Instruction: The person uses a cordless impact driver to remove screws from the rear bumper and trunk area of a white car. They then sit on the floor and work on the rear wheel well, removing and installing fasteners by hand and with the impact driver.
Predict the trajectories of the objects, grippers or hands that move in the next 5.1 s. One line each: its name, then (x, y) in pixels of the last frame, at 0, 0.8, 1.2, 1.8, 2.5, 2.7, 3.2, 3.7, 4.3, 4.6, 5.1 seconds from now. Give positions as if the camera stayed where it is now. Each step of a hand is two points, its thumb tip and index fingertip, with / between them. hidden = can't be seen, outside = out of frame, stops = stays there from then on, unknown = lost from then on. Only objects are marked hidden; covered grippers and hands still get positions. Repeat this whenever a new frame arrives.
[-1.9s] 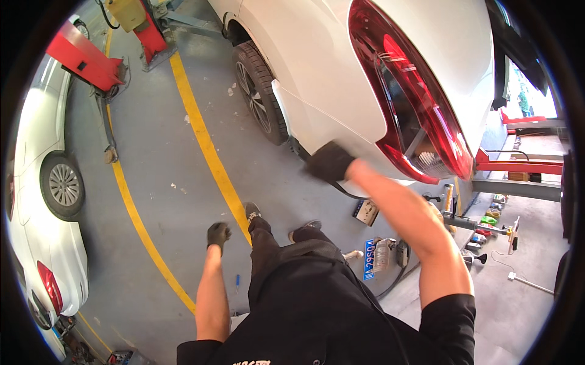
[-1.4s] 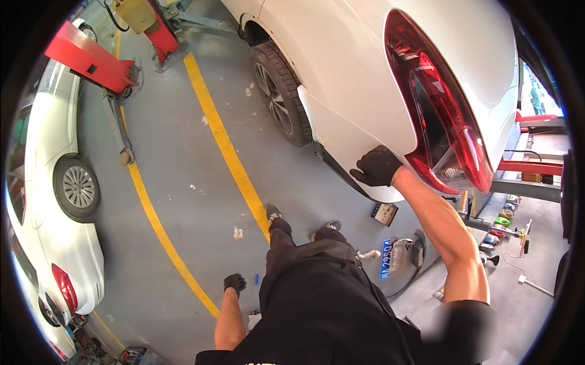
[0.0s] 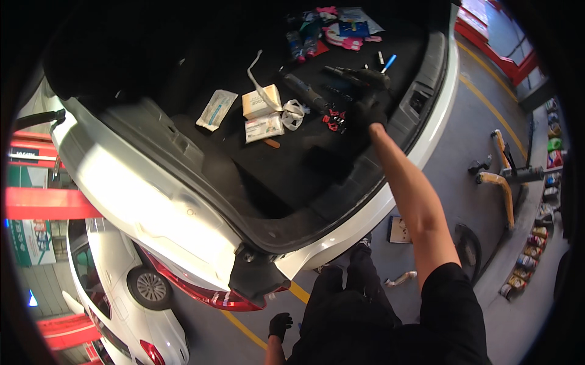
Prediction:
black cordless impact driver: (367, 82) (450, 247) (464, 261) (398, 116) (392, 124) (387, 135) (408, 154) (415, 183) (422, 193) (418, 202) (425, 198)
blue cordless ratchet: (306, 92) (306, 92) (306, 92) (306, 92) (337, 134) (355, 129) (361, 165) (371, 198) (382, 210) (375, 218) (386, 217)
blue-handled ratchet wrench with extension: (385, 69) (385, 69) (385, 69) (385, 69) (385, 69) (385, 69) (385, 69) (385, 69) (385, 69) (385, 69) (374, 78)
short chrome socket: (366, 67) (366, 67) (366, 67) (366, 67) (366, 67) (366, 67) (362, 72) (358, 76) hidden hidden hidden
long chrome socket: (380, 57) (380, 57) (380, 57) (380, 57) (380, 57) (380, 57) (380, 57) (380, 57) (362, 68) (360, 68) hidden
left hand: (285, 314)/(288, 313) (305, 304)/(303, 305) (367, 242)/(368, 242) (291, 98)/(286, 97) (330, 113)/(328, 113) (346, 113)/(357, 113) (352, 159)/(369, 151) (360, 194)/(379, 182) (379, 206)/(386, 187) (371, 211)/(378, 198) (390, 209)/(383, 183)
right hand: (355, 102)/(376, 101) (445, 254)/(433, 246) (455, 267)/(446, 260) (398, 128)/(390, 128) (392, 142)/(384, 133) (393, 164)/(381, 149) (342, 80)/(341, 75) (354, 69)/(350, 69) (356, 62)/(359, 66) (357, 75)/(356, 78) (358, 75)/(359, 71)

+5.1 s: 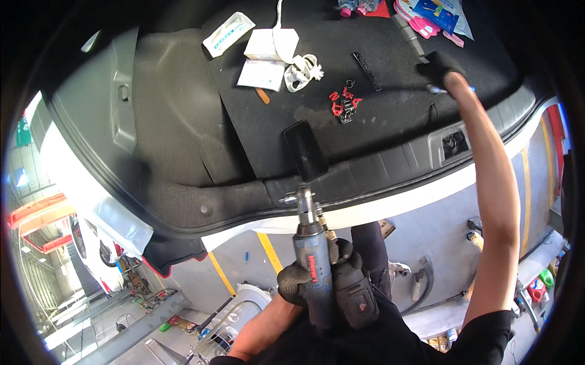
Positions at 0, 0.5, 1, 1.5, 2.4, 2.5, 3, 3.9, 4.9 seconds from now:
black cordless impact driver: (354, 291) (286, 349) (260, 355) (234, 320) (218, 224) (222, 222) (255, 208) (261, 197) (258, 201)
blue cordless ratchet: (314, 266) (313, 307) (285, 334) (259, 311) (231, 215) (234, 212) (265, 200) (271, 199) (279, 212)
blue-handled ratchet wrench with extension: (433, 86) (444, 345) (305, 337) (287, 315) (273, 261) (279, 260) (300, 233) (283, 224) (283, 224)
left hand: (309, 277)/(334, 236) (299, 319)/(330, 315) (279, 349)/(294, 342) (250, 322)/(261, 318) (233, 224)/(237, 221) (239, 219)/(242, 217) (269, 200)/(272, 201) (276, 196)/(275, 194) (248, 176)/(246, 160)
right hand: (418, 67)/(424, 64) (454, 347)/(461, 335) (306, 337)/(307, 340) (285, 314)/(287, 317) (271, 258)/(271, 261) (277, 257)/(277, 259) (293, 231)/(295, 235) (273, 204)/(280, 203) (280, 214)/(285, 214)

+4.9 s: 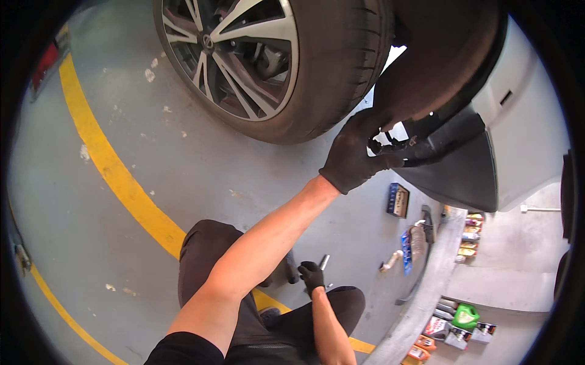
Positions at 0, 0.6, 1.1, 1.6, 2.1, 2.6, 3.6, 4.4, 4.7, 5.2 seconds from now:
blue cordless ratchet: (291, 266) (287, 256) (284, 246) (285, 260) stops
shallow cardboard parts tray: (398, 201) (398, 201) (398, 201) (398, 201) (398, 201) (398, 201) (376, 208) (287, 209) (307, 218) (314, 219)
handful of small screws and clips: hidden hidden hidden hidden hidden (411, 210) (390, 212) (295, 206) (318, 217) (324, 204)
black wheel well liner: (425, 78) (436, 88) (409, 85) hidden hidden hidden hidden hidden hidden hidden
left hand: (397, 161)/(390, 117) (400, 153)/(402, 132) (386, 155)/(387, 125) (265, 215)/(261, 204) (260, 231)/(257, 218) (252, 224)/(252, 214) (364, 217)/(362, 215) (267, 241)/(264, 238) (280, 254)/(286, 245) (259, 248)/(260, 244)
right hand: (300, 267)/(302, 262) (289, 275)/(291, 272) (276, 265)/(278, 261) (247, 270)/(253, 269) (219, 269)/(222, 271) (350, 237)/(354, 239) (361, 266)/(370, 270) (347, 248)/(343, 248) (335, 230)/(333, 229) (320, 219)/(323, 214)

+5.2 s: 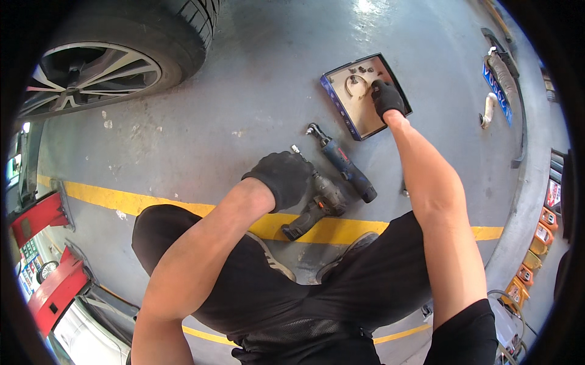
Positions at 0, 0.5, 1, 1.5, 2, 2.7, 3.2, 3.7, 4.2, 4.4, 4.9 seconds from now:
shallow cardboard parts tray: (365, 97) (363, 113) stops
handful of small screws and clips: (366, 71) (377, 97) (377, 97) hidden hidden hidden hidden (295, 126) (357, 133) (360, 130) hidden
left hand: (298, 180)/(299, 173) (329, 133)/(327, 141) (329, 90)/(338, 90) (322, 111)/(330, 115) (304, 111)/(316, 110) (296, 103)/(306, 112) (302, 112)/(314, 110) (299, 107)/(312, 115) (376, 131)/(382, 138) (368, 102)/(386, 125) (285, 148)/(306, 137)
right hand: (374, 92)/(374, 84) (363, 113)/(364, 113) (348, 120)/(349, 115) (378, 102)/(379, 102) (380, 101)/(383, 101) (365, 84)/(364, 83) (354, 92)/(363, 97) (305, 118)/(306, 121) (341, 212)/(345, 208) (357, 244)/(366, 231) (306, 178)/(312, 170)

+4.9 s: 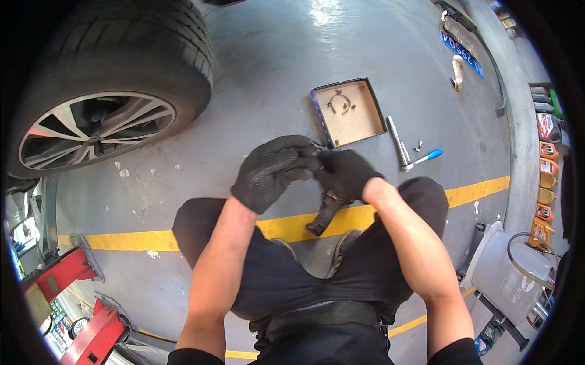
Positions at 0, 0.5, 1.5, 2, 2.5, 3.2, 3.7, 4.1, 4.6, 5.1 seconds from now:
handful of small screws and clips: hidden hidden (293, 124) (297, 138) (287, 145) hidden hidden (303, 125) (304, 126) (313, 130)
gray plastic push clip: hidden hidden hidden hidden hidden hidden hidden (331, 124) (318, 124) (324, 123)
left hand: (295, 149)/(307, 140) (292, 128)/(300, 129) (263, 102)/(306, 104) (289, 126)/(306, 120) (281, 139)/(292, 129) (291, 160)/(301, 152) (281, 158)/(290, 148) (317, 120)/(324, 114) (296, 122)/(308, 118) (306, 129)/(313, 121)
right hand: (316, 173)/(319, 167) (321, 178)/(321, 172) (330, 122)/(329, 113) (324, 124)/(322, 121) (357, 96)/(359, 82) (354, 92)/(356, 87) (346, 90)/(348, 88) (329, 132)/(331, 120) (325, 135)/(322, 121) (334, 131)/(329, 119)

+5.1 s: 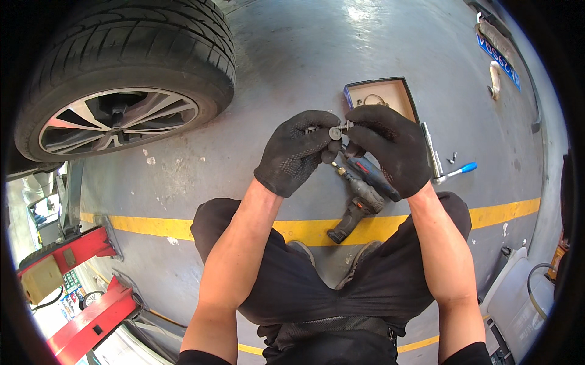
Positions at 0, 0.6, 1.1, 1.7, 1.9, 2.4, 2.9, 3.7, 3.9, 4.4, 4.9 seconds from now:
handful of small screws and clips: (334, 133) (339, 137) (338, 139) (315, 132) (314, 132) (308, 132) hidden hidden hidden hidden hidden
left hand: (325, 132)/(335, 123) (333, 124)/(342, 124) (332, 122)/(342, 126) (335, 134)/(340, 121) (332, 135)/(337, 123) (326, 128)/(333, 125) (335, 131)/(341, 121) (203, 12)/(215, 9) outside outside outside
right hand: (356, 136)/(352, 122) (354, 138)/(348, 116) (351, 135)/(348, 116) (356, 123)/(348, 121) (353, 121)/(347, 117) (345, 124)/(342, 120) (363, 127)/(358, 117) (297, 119)/(295, 118) (285, 118)/(279, 118) (312, 105)/(309, 104) (295, 110)/(292, 109)

